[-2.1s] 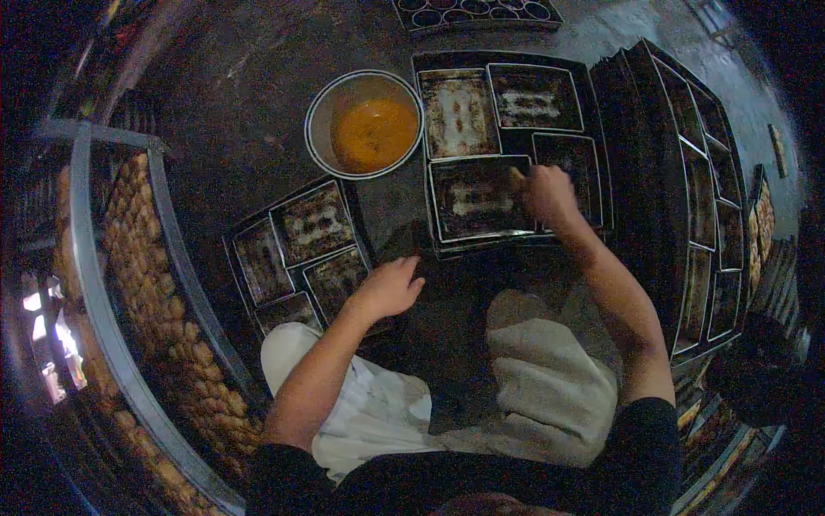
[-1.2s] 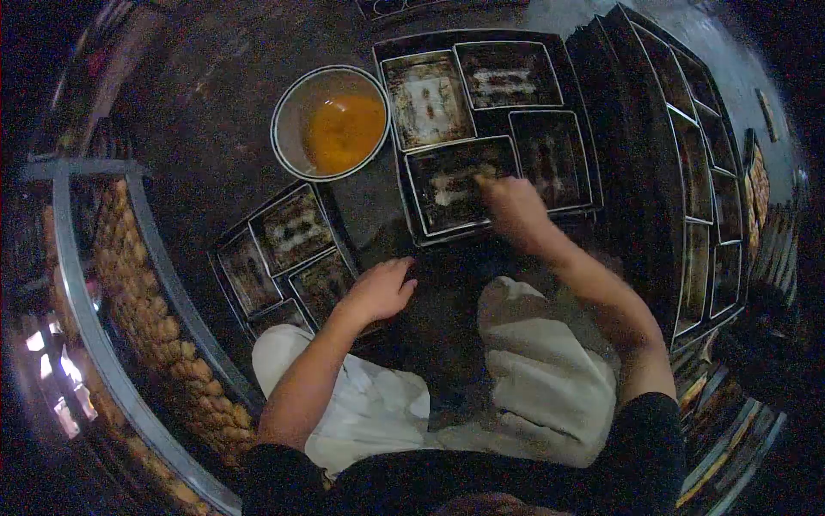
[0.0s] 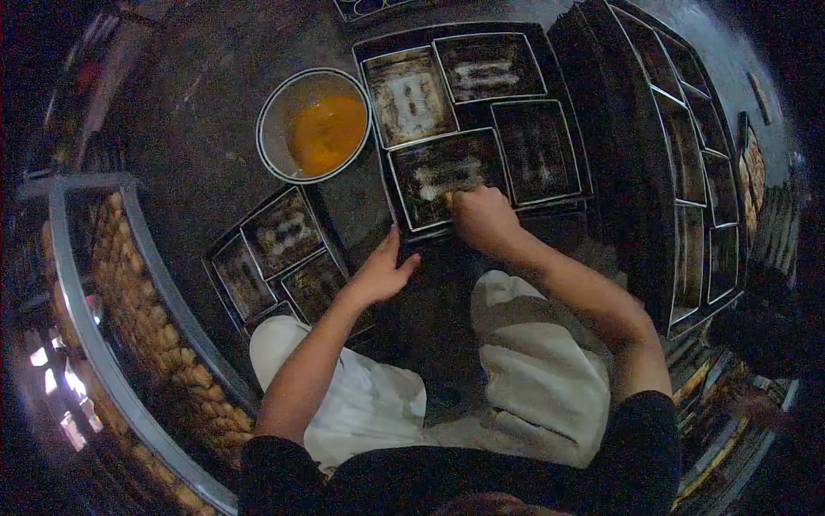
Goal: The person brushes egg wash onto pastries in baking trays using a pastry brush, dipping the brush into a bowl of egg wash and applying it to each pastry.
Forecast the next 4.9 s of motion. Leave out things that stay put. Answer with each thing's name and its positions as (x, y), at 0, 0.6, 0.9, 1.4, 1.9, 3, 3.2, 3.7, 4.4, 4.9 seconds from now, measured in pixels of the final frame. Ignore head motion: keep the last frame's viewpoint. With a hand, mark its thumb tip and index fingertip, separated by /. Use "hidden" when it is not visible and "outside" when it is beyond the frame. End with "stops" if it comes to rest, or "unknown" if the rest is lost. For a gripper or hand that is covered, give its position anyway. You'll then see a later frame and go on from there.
pastry brush with yellow handle: (450, 199) (486, 174) (425, 187) (443, 148) (435, 99) (339, 116) (361, 113) (399, 63) (429, 42) (417, 49)
left hand: (417, 257)/(391, 225) (416, 262)/(393, 231) (414, 261)/(394, 229) (403, 259)/(385, 229) (393, 234)/(370, 206) (284, 153)/(258, 166) (281, 151)/(257, 165) (284, 152)/(256, 166) stops
right hand: (462, 210)/(465, 212) (490, 183)/(495, 180) (437, 188)/(444, 185) (454, 156)/(464, 153) (463, 104)/(471, 105) (351, 105)/(365, 100) (380, 103)/(388, 105) (426, 61)/(424, 71) (431, 39)/(440, 39) (413, 49)/(429, 44)

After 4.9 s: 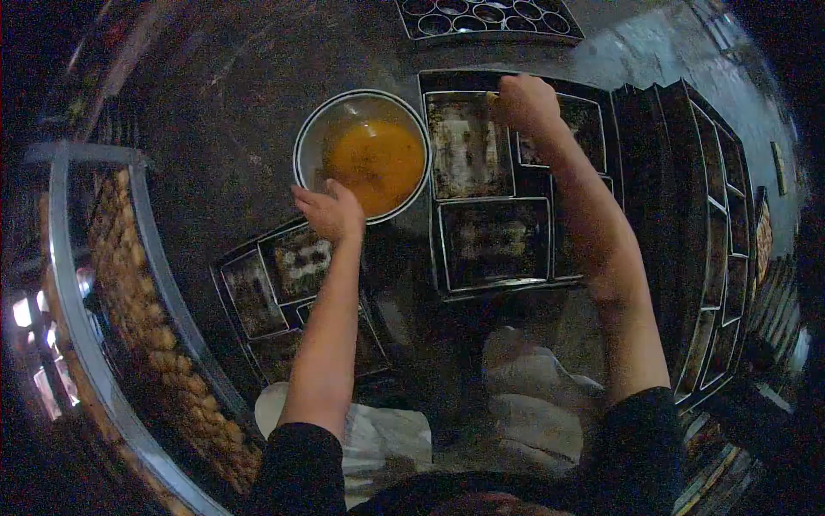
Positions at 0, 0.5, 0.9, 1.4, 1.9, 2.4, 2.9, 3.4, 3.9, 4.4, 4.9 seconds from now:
pastry brush with yellow handle: (494, 99) (465, 144) (452, 140) (475, 142) (499, 126) (500, 139) (483, 147) (453, 128) (484, 121) (504, 121) (546, 179)
right hand: (491, 99)/(507, 97) (476, 155)/(484, 150) (468, 151)/(471, 149) (495, 134)/(500, 133) (504, 128)/(508, 124) (512, 155)/(514, 148) (501, 136)/(512, 131) (461, 131)/(476, 131) (495, 123)/(509, 120) (500, 118)/(521, 120) (569, 180)/(578, 181)

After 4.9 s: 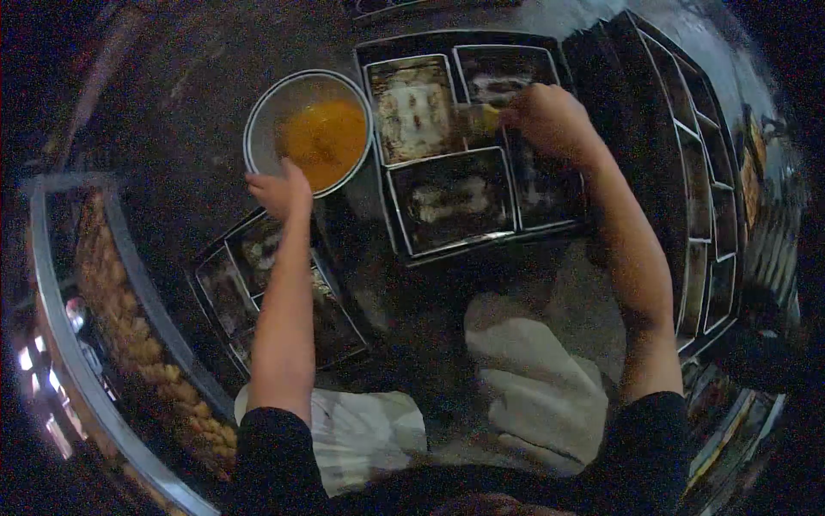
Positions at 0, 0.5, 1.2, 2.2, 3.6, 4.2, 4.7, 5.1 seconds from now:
pastry brush with yellow handle: (486, 119) (527, 132) (315, 136) (368, 130) (558, 147) (550, 152) (550, 174) (574, 189)
left hand: (285, 163)/(246, 177) (280, 165)/(248, 182) (275, 167)/(243, 180) (279, 164)/(244, 179) (315, 149)/(277, 146) stops
right hand: (510, 116)/(522, 117) (551, 143)/(557, 147) (321, 142)/(329, 137) (384, 122)/(406, 130) (562, 160)/(567, 164) (553, 156)/(564, 161) (554, 179)/(566, 183) (578, 192)/(590, 193)

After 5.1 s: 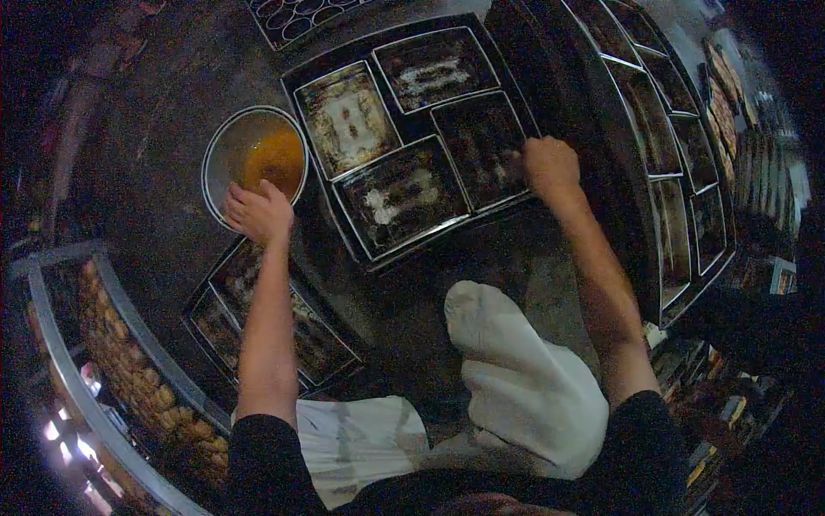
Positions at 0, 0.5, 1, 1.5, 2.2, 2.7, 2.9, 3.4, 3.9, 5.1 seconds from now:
pastry brush with yellow handle: (516, 156) (506, 170) (529, 158) (519, 155) (503, 138) (512, 124) (521, 119) (521, 121) (515, 124) (517, 134)
left hand: (262, 181)/(231, 185) (262, 182)/(233, 185) (263, 182)/(234, 185) (262, 183)/(235, 186) (263, 183)/(234, 189) (411, 157)/(405, 134) (464, 176)/(470, 170) (487, 179)/(482, 178) (485, 184)/(483, 177) (403, 308)/(401, 295)
right hand: (521, 158)/(534, 156) (514, 171)/(523, 170) (536, 160)/(540, 161) (517, 157)/(530, 162) (507, 134)/(523, 140) (512, 124)/(527, 134) (519, 122)/(533, 132) (518, 120)/(530, 131) (516, 125)/(527, 135) (524, 130)/(538, 136)

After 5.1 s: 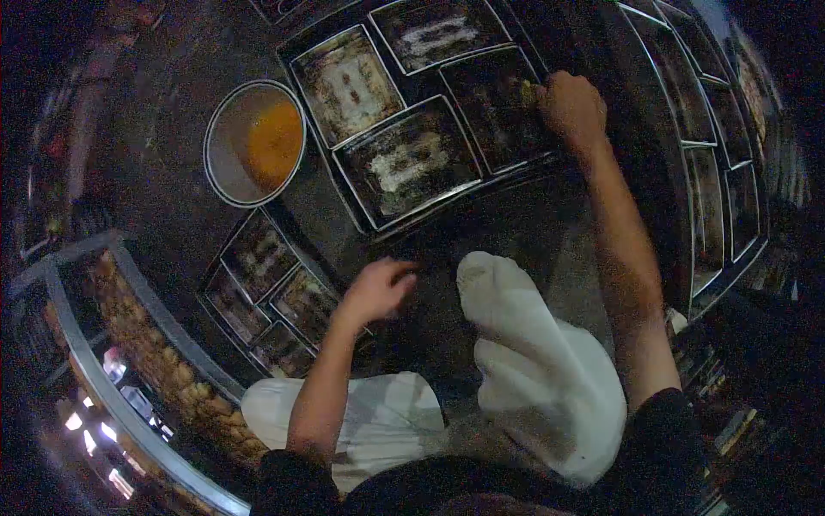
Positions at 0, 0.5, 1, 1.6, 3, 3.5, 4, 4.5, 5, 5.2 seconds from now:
pastry brush with yellow handle: (530, 90) (494, 116) (478, 82) (517, 101) (291, 123) outside (413, 19) (408, 15) (432, 13) (381, 27)
left hand: (410, 281)/(409, 267) (314, 166)/(297, 144) (230, 199)/(204, 227) (224, 196)/(225, 219) (225, 195)/(226, 206) (222, 192)/(223, 206) (227, 191)/(228, 205) stops
right hand: (537, 86)/(554, 94) (506, 109)/(523, 109) (481, 80)/(497, 79) (528, 93)/(552, 101) (304, 109)/(320, 107) outside/(460, 7) (420, 12)/(438, 21) (402, 18)/(421, 16) (435, 10)/(444, 7) (397, 23)/(403, 19)

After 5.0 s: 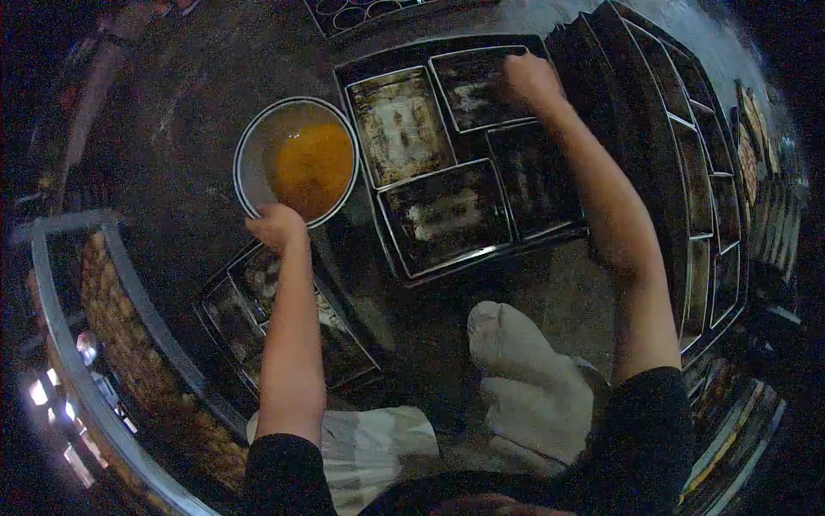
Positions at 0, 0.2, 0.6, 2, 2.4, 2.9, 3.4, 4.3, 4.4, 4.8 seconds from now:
pastry brush with yellow handle: (501, 77) (452, 77) (521, 84) (520, 62) (481, 63) (529, 54) (543, 77) (494, 76) (533, 71) (514, 97)
right hand: (506, 76)/(514, 74) (468, 79)/(473, 76) (524, 84)/(531, 80) (516, 59)/(529, 62) (486, 60)/(492, 60) (525, 56)/(533, 55) (544, 75)/(551, 75) (506, 60)/(513, 62) (526, 66)/(536, 67) (536, 87)/(543, 93)

